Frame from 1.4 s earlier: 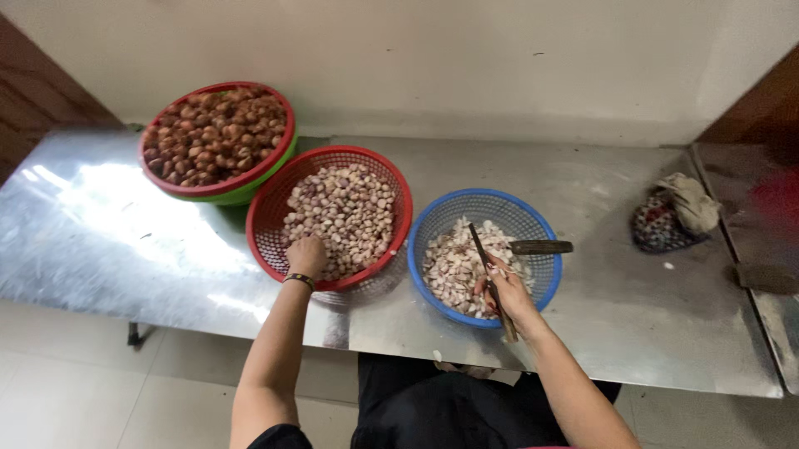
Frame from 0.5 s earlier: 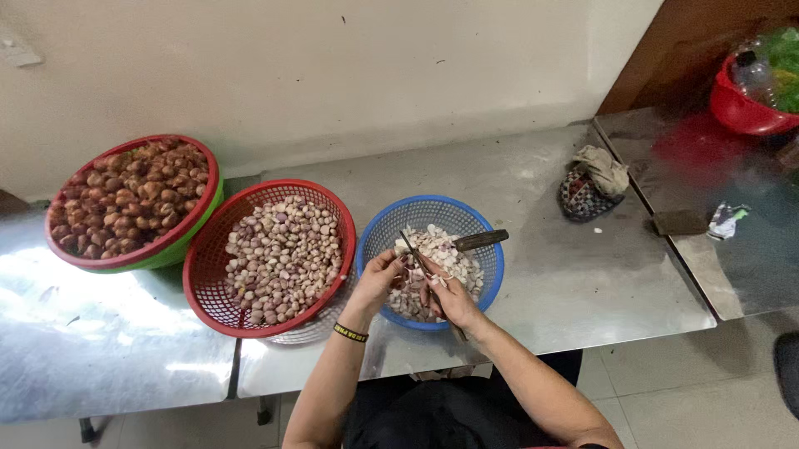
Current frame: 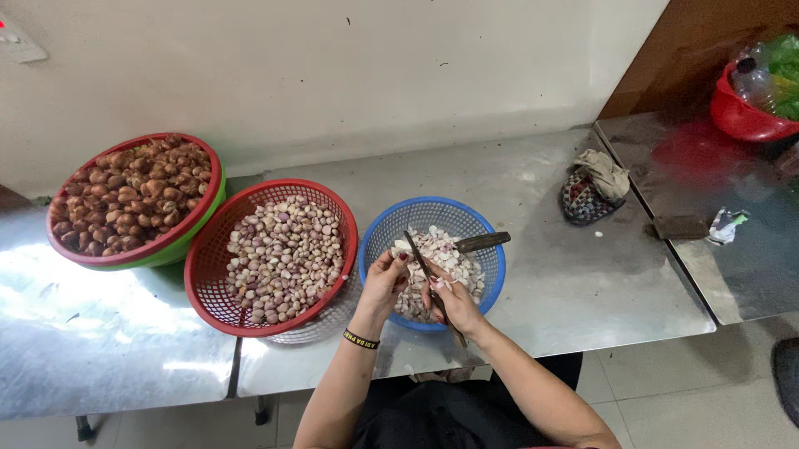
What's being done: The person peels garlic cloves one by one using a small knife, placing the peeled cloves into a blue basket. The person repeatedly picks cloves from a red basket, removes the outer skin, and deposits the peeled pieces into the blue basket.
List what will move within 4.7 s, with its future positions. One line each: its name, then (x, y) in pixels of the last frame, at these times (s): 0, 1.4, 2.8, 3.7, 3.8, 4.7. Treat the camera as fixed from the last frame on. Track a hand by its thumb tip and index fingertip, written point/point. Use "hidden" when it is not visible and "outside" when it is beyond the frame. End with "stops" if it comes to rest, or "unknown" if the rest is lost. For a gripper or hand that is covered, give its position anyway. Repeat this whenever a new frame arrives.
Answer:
left hand: (404, 254)/(409, 255) (406, 261)/(410, 261) (413, 258)/(415, 261) (411, 260)/(417, 270) stops
right hand: (434, 279)/(423, 259) (420, 291)/(412, 255) (428, 287)/(420, 257) (423, 278)/(413, 255) (423, 273)/(413, 255) (440, 272)/(426, 257)

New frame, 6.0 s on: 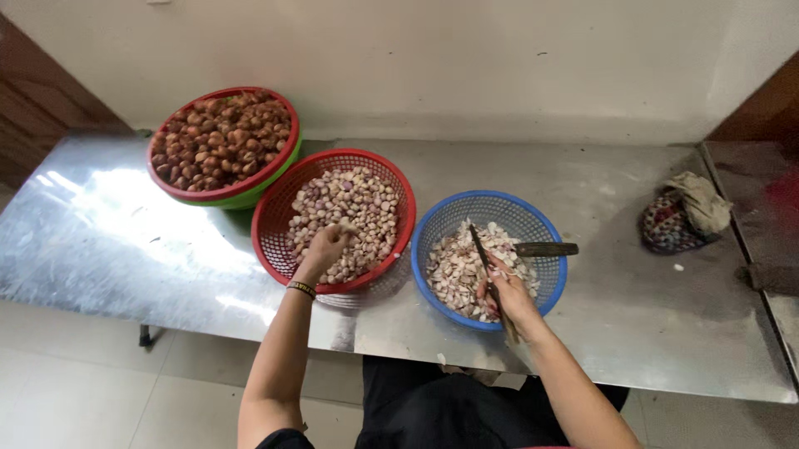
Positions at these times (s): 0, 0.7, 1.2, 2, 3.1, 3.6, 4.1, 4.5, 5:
small knife with wooden handle: (493, 283) (477, 286) (472, 287) (470, 286) (470, 286) (468, 281) (472, 290) (470, 280) (477, 292)
garlic clove: (348, 229) (454, 246) stops
left hand: (355, 232)/(358, 231) (461, 254)/(464, 253) (460, 254)/(463, 256) (459, 252)/(462, 250) (456, 250)/(462, 250) (454, 250)/(459, 251) (454, 250)/(460, 250) (460, 256)/(463, 256) (458, 256)/(461, 254)
right hand: (492, 267)/(485, 249) (470, 282)/(471, 248) (470, 290)/(469, 250) (467, 288)/(463, 249) (465, 285)/(461, 252) (458, 273)/(456, 244) (467, 286)/(462, 257) (464, 277)/(463, 247) (471, 287)/(464, 254)

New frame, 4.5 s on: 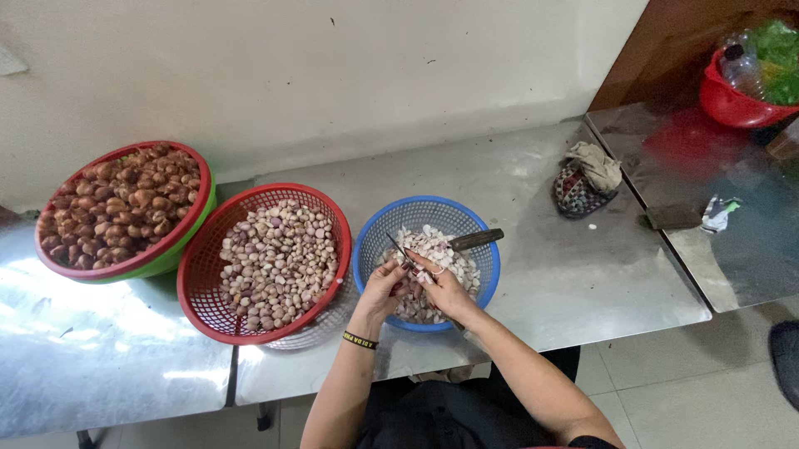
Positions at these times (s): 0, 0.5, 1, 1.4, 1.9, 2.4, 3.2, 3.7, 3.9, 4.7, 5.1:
small knife with wooden handle: (423, 281) (432, 290) (432, 289) (426, 283) (433, 286) (447, 275) (443, 276) (434, 281) stops
left hand: (408, 261)/(411, 260) (406, 260)/(409, 258) (404, 256)/(411, 255) (407, 263)/(412, 264) (411, 258)/(418, 263) (427, 264)/(425, 251) (277, 280)/(269, 284) (414, 259)/(416, 260) (408, 252)/(413, 250) (409, 252)/(412, 256) (407, 251)/(411, 256)
right hand: (417, 279)/(409, 251) (425, 286)/(411, 257) (424, 281)/(412, 258) (420, 277)/(408, 253) (426, 271)/(422, 291) (444, 259)/(436, 273) (439, 258)/(435, 283) (429, 268)/(422, 273) (427, 270)/(417, 273) (425, 284)/(417, 252) (423, 276)/(415, 249)

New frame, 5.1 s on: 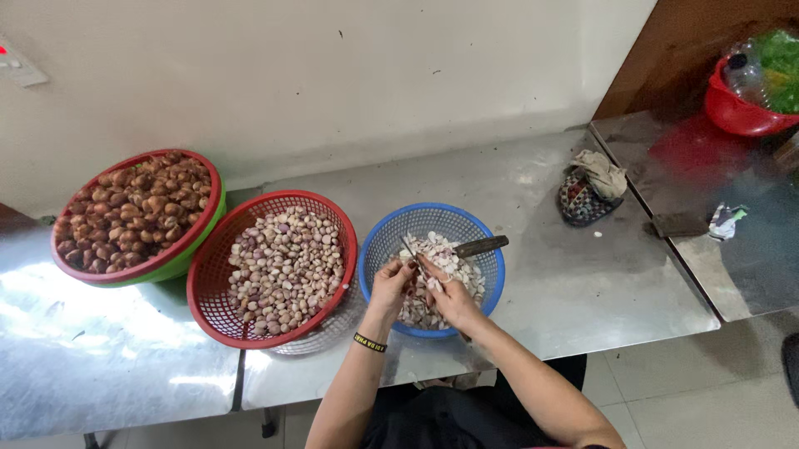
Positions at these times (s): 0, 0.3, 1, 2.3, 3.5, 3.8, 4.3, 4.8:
small knife with wooden handle: (434, 289) (435, 286) (437, 290) (436, 286) (433, 284) (438, 290) (446, 284) (457, 277)
left hand: (412, 258)/(416, 264) (419, 263)/(422, 265) (414, 256)/(417, 260) (416, 262)/(422, 266) (418, 262)/(418, 271) (414, 261)/(417, 267) (432, 266)/(434, 270) (302, 269)/(301, 269)
right hand: (428, 283)/(420, 256) (427, 280)/(419, 250) (426, 277)/(419, 251) (431, 276)/(419, 255) (431, 275)/(422, 257) (434, 280)/(421, 269) (441, 277)/(430, 256) (453, 261)/(443, 249)

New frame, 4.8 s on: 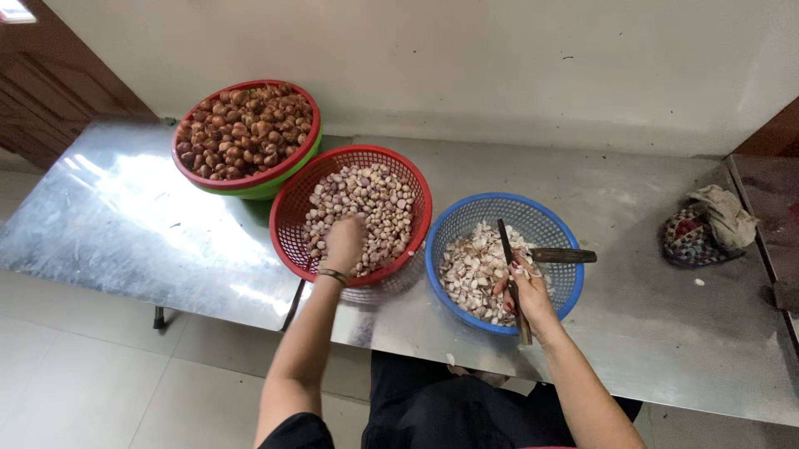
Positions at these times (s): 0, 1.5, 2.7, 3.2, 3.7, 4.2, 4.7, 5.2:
small knife with wooden handle: (513, 282) (494, 298) (487, 294) (487, 300) (487, 300) (487, 299) (488, 297) (486, 290)
left hand: (364, 228)/(363, 227) (465, 263)/(474, 260) (469, 252)/(473, 261) (470, 255)/(477, 261) (472, 253)/(476, 260) (470, 252)/(475, 259) (471, 253)/(475, 258) (477, 259)/(478, 266)
right hand: (515, 265)/(507, 251) (488, 285)/(486, 257) (481, 289)/(479, 256) (483, 293)/(479, 263) (482, 295)/(480, 263) (482, 293)/(480, 261) (482, 285)/(479, 259) (477, 280)/(476, 250)

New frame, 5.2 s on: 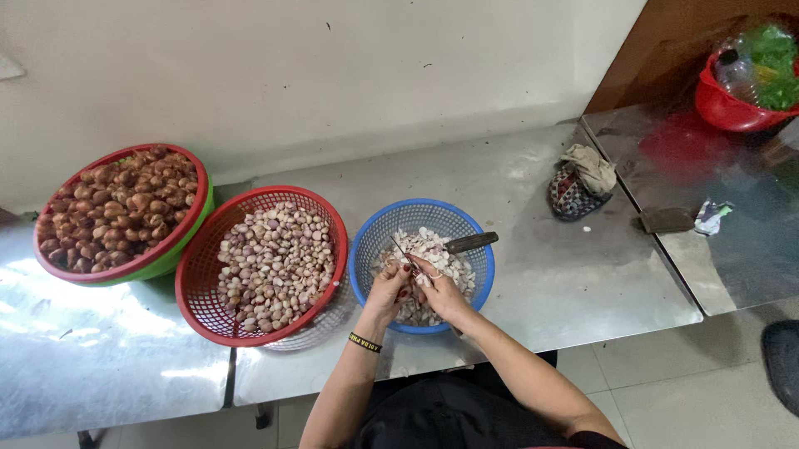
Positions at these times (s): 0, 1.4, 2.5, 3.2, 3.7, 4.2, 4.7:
right hand: (415, 279)/(407, 252) (425, 278)/(417, 255) (429, 284)/(418, 260) (418, 270)/(407, 253) (431, 281)/(419, 259) (422, 276)/(412, 259) (430, 273)/(416, 270)

